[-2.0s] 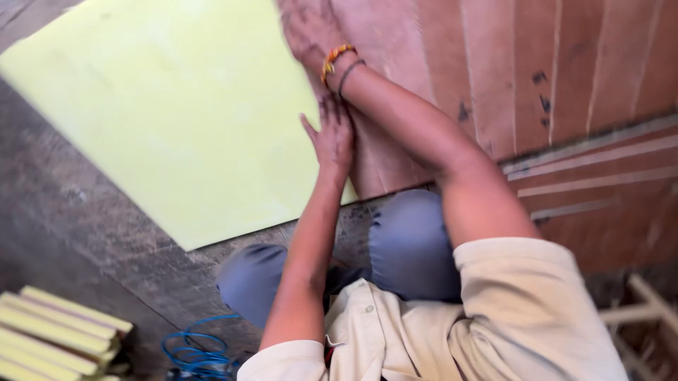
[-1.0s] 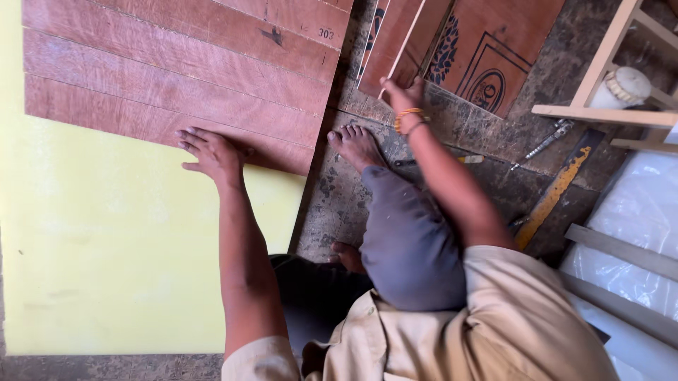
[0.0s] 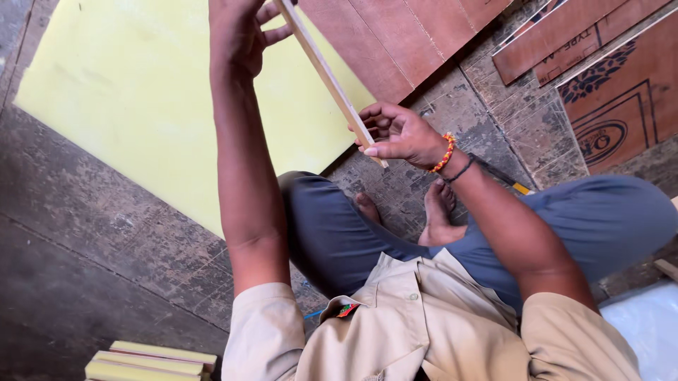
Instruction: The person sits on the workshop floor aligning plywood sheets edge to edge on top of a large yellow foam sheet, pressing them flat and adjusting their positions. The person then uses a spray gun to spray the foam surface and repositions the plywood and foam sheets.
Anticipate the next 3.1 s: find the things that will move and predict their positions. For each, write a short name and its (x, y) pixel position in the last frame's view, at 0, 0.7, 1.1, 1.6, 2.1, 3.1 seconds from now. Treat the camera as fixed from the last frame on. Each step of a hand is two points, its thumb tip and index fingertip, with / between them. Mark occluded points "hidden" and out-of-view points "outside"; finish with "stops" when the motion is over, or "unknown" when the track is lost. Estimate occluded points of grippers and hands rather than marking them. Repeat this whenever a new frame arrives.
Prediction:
plain reddish plywood strip: (318, 64) (309, 62) (311, 57) (328, 56) (339, 56) (309, 42)
long blade with yellow handle: (496, 174) (496, 174) (496, 174) (496, 174) (496, 174) (510, 179)
left hand: outside (276, 1)/outside (298, 16)/(234, 10) (312, 19)/(252, 6) (306, 14)/(249, 6) (267, 9)/(200, 13)
right hand: (373, 150)/(358, 116) (409, 128)/(407, 127) (414, 114)/(414, 121) (443, 108)/(444, 110) (458, 122)/(465, 122) (476, 162)/(481, 155)

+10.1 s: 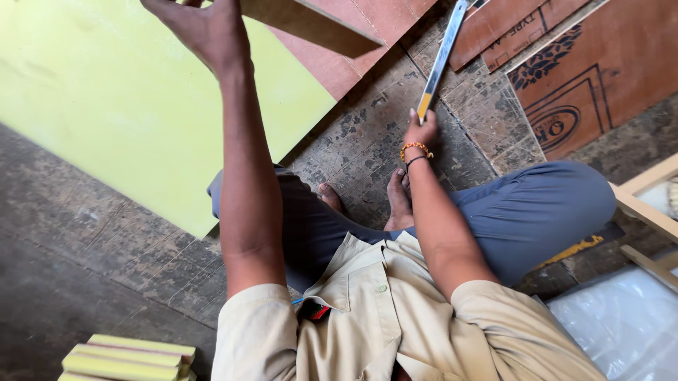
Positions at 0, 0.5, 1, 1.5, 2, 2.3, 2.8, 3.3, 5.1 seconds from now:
plain reddish plywood strip: (270, 11) (221, 35) (160, 46) (241, 61) (248, 41) (248, 39) (252, 42) (259, 44) (271, 61)
left hand: outside outside/(136, 4) (171, 27)/(96, 33) (219, 11)/(149, 18) outside (248, 4)/(177, 4) (249, 3)/(177, 3) (251, 2)/(177, 3) (249, 13)/(199, 11)
right hand: (413, 102)/(424, 102) (331, 94)/(338, 99) (302, 116)/(311, 116) (321, 125)/(327, 127) (331, 120)/(337, 120) (333, 120)/(339, 122) (333, 118)/(339, 120) (334, 120)/(339, 122) (336, 124)/(342, 126)

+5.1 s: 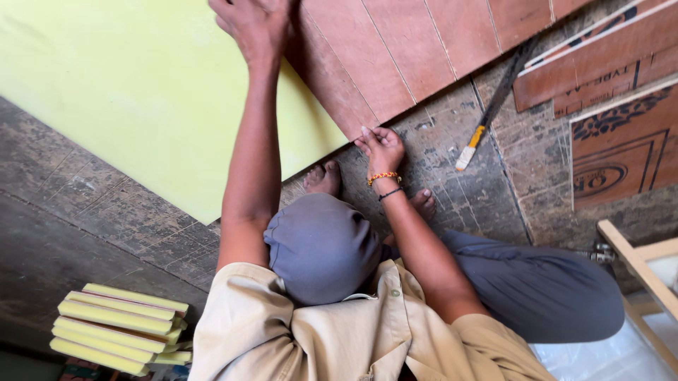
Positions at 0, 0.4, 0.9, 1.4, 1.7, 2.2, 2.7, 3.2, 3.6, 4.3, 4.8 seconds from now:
plain reddish plywood strip: (309, 53) (299, 28) (288, 11) (290, 12) (279, 2) (296, 29) (277, 14) (322, 61) stops
plywood strip with printed lettering: (595, 60) (595, 60) (595, 60) (595, 60) (595, 60) (595, 60) (595, 60) outside outside (550, 135) outside
right hand: (366, 127)/(372, 130) (370, 121)/(377, 123) (371, 115)/(378, 118) (374, 119)/(381, 122) (372, 122)/(379, 122) (353, 122)/(364, 126) (425, 127)/(428, 128) (510, 44)/(530, 86) (545, 90)/(554, 98) (428, 171)/(406, 127) (352, 110)/(370, 58)

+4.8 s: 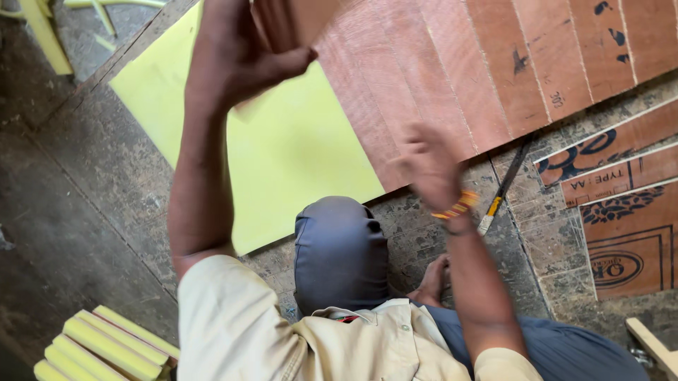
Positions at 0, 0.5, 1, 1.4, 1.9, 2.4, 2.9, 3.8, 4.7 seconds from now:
plywood strip with printed lettering: (291, 26) (294, 94) (323, 109) (331, 113) (331, 116) (334, 121) (339, 127) (334, 118) (352, 148)
left hand: (298, 51)/outside (323, 124)/(334, 115) (322, 138)/(332, 129) (323, 131)/(338, 121) (326, 131)/(341, 121) (325, 130)/(342, 119) (332, 131)/(347, 119) (336, 136)/(353, 119) (361, 192)/(353, 128)
right hand: (395, 159)/(413, 126) (401, 196)/(412, 189) (369, 214)/(370, 218) (369, 212)/(370, 216) (369, 212)/(371, 216) (371, 210)/(373, 215) (374, 210)/(377, 214) (382, 207)/(385, 211) (374, 210)/(384, 211)

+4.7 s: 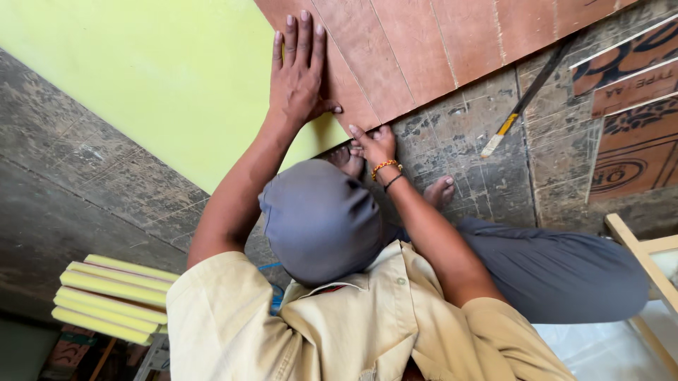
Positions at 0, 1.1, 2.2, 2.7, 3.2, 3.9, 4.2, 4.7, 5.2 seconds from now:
plywood strip with printed lettering: (318, 58) outside (282, 16) stops
plywood strip with black logo: (625, 56) (625, 56) (672, 45) (633, 64) (158, 306) (195, 64) (210, 50) (270, 83) (287, 88)
left hand: (337, 114)/(316, 25) outside (282, 114)/(262, 86) (293, 103)/(268, 54) outside outside outside outside outside
right hand: (353, 128)/(365, 127) (364, 100)/(358, 96) (549, 20)/(583, 65) (532, 29)/(540, 5) (299, 210)/(263, 175) (320, 123)/(324, 126) (319, 126)/(322, 130) (328, 129)/(330, 134) (332, 129)/(334, 134)

